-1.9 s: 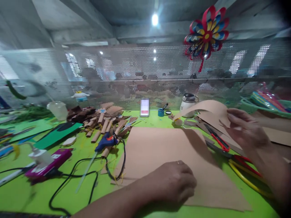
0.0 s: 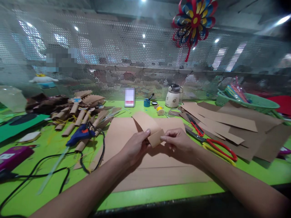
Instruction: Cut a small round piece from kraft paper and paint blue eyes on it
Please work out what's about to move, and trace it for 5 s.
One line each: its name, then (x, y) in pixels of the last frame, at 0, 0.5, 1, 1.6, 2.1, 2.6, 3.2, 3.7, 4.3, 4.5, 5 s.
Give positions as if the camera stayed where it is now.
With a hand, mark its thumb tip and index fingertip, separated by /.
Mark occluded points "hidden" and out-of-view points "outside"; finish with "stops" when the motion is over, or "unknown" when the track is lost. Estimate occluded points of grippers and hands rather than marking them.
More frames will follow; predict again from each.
long kraft paper strip: (147, 124) (147, 124) (149, 125) (147, 124) (148, 124) (148, 124) (148, 124) (151, 124) (153, 124) (154, 124) (147, 124)
left hand: (152, 129)/(157, 132) (159, 138)/(161, 138) (158, 137)/(160, 139) (155, 134)/(157, 135) (157, 134)/(159, 134) (158, 140)/(160, 143) (158, 140)/(160, 143) (159, 141)/(161, 146) (160, 140)/(163, 146) (160, 141)/(162, 147) (152, 130)/(156, 132)
right hand: (162, 139)/(166, 144) (162, 138)/(166, 144) (160, 138)/(168, 146) (158, 140)/(162, 143) (159, 139)/(164, 145) (160, 138)/(165, 143) (158, 140)/(162, 146) (158, 141)/(164, 146) (163, 137)/(162, 148) (165, 136)/(167, 146) (163, 140)/(164, 152)

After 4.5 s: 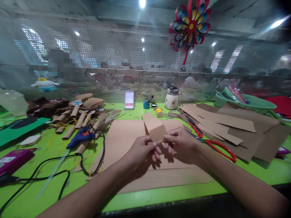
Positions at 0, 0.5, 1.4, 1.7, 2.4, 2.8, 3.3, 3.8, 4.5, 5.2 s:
long kraft paper strip: (154, 125) (146, 125) (141, 123) (137, 122) (128, 119) (130, 120) (129, 119) (131, 119) (130, 118) (132, 121)
red utility knife: (195, 127) (195, 127) (193, 122) (185, 120) (156, 141) (155, 141) (157, 140) (157, 142) (159, 138) (161, 137)
left hand: (160, 142)/(162, 148) (152, 131)/(155, 133) (143, 126)/(145, 126) (139, 122)/(140, 122) (133, 120)/(134, 119) (133, 119)/(135, 119) (134, 119)/(138, 118) (139, 120)/(142, 119) (139, 119)/(143, 119) (143, 122)/(147, 124)
right hand: (164, 138)/(166, 147) (162, 142)/(164, 154) (190, 120)/(192, 118) (179, 118)/(179, 115) (160, 152)/(158, 153) (158, 150)/(157, 152) (157, 142)/(158, 148) (155, 144)/(159, 148) (157, 141)/(163, 145) (158, 139)/(164, 144)

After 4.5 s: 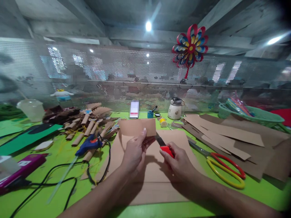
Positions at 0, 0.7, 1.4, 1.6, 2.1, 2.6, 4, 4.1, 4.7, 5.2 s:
long kraft paper strip: (137, 128) (138, 130) (140, 132) (139, 131) (135, 130) (140, 132) (145, 142) stops
small kraft paper piece: hidden hidden hidden hidden hidden hidden (181, 138) (180, 140) (171, 153) (174, 142)
red utility knife: (165, 148) (166, 147) (167, 144) (168, 143) (185, 132) (201, 133) hidden hidden (204, 139) (204, 139)
left hand: (145, 128)/(149, 129) (149, 131)/(152, 134) (150, 133)/(154, 137) (149, 133)/(153, 137) (146, 132)/(149, 134) (153, 139)/(154, 141) (163, 150)/(166, 156) (160, 147)/(163, 151) (163, 153)/(162, 149) (159, 154)/(157, 148)
right hand: (162, 151)/(167, 156) (163, 149)/(169, 155) (164, 146)/(170, 152) (164, 145)/(171, 151) (177, 129)/(179, 134) (195, 121)/(196, 120) (179, 135)/(177, 133) (178, 137)/(177, 133) (172, 147)/(176, 153) (175, 138)/(172, 136)

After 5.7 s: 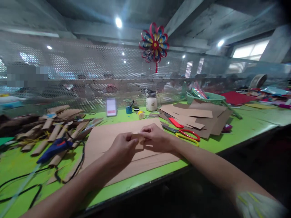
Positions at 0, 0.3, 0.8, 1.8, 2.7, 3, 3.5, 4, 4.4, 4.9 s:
long kraft paper strip: (130, 137) (133, 133) (126, 131) (180, 111) stops
small kraft paper piece: (139, 140) (136, 143) (135, 142) (135, 143) (130, 139) (128, 132) (110, 119) (113, 121) (113, 123) (109, 121)
scissors with red and yellow handles: (179, 133) (179, 133) (179, 133) (179, 133) (177, 133) (175, 128) (110, 132) (115, 134) (119, 135) (135, 131)
left hand: (140, 138)/(139, 137) (136, 140)/(137, 140) (136, 140)/(135, 142) (133, 138)/(135, 140) (130, 133)/(133, 133) (125, 127)/(129, 126) (107, 115)/(111, 113) (111, 117)/(114, 119) (110, 120)/(113, 121) (106, 118)/(110, 118)
right hand: (139, 137)/(138, 135) (142, 136)/(141, 130) (144, 139)/(145, 136) (183, 114)/(183, 112) (179, 135)/(178, 132) (175, 135)/(174, 127) (119, 135)/(120, 134) (118, 142)/(121, 143) (117, 145)/(120, 144) (129, 133)/(133, 130)

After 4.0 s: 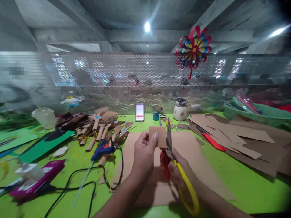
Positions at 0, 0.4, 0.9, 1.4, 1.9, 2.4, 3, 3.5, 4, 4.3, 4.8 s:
small kraft paper piece: (158, 137) (158, 138) (152, 135) (161, 144) (176, 161) (175, 155) (173, 152) (171, 153) (172, 151) stops
scissors with red and yellow handles: (173, 160) (173, 160) (179, 151) (186, 158) (187, 161) stops
left hand: (157, 133)/(158, 134) (156, 136)/(156, 136) (150, 132)/(152, 131) (162, 138)/(164, 139) (180, 158)/(182, 163) (185, 158)/(181, 162) (182, 155)/(184, 162) (180, 155)/(184, 163) (176, 155)/(180, 162) (175, 153)/(179, 160) (174, 150)/(174, 157)
right hand: (167, 163)/(165, 162) (166, 167)/(164, 163) (169, 149)/(170, 145) (187, 155)/(180, 144) (182, 161)/(177, 162) (177, 157)/(180, 157) (175, 154)/(174, 152) (173, 153)/(177, 155) (173, 152)/(175, 154) (172, 153)/(175, 157) (175, 147)/(177, 153)

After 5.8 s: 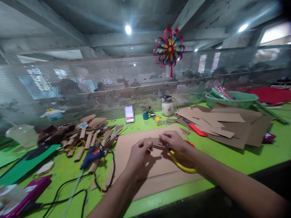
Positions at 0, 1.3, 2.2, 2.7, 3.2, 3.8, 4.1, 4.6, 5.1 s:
small kraft paper piece: (153, 142) (127, 128) (132, 133) stops
scissors with red and yellow handles: (173, 151) (160, 145) (156, 149) stops
left hand: (151, 140)/(152, 139) (123, 127)/(126, 123) (131, 130)/(135, 129) stops
right hand: (157, 135)/(159, 142) (152, 152)/(153, 148) (149, 151)/(148, 147) stops

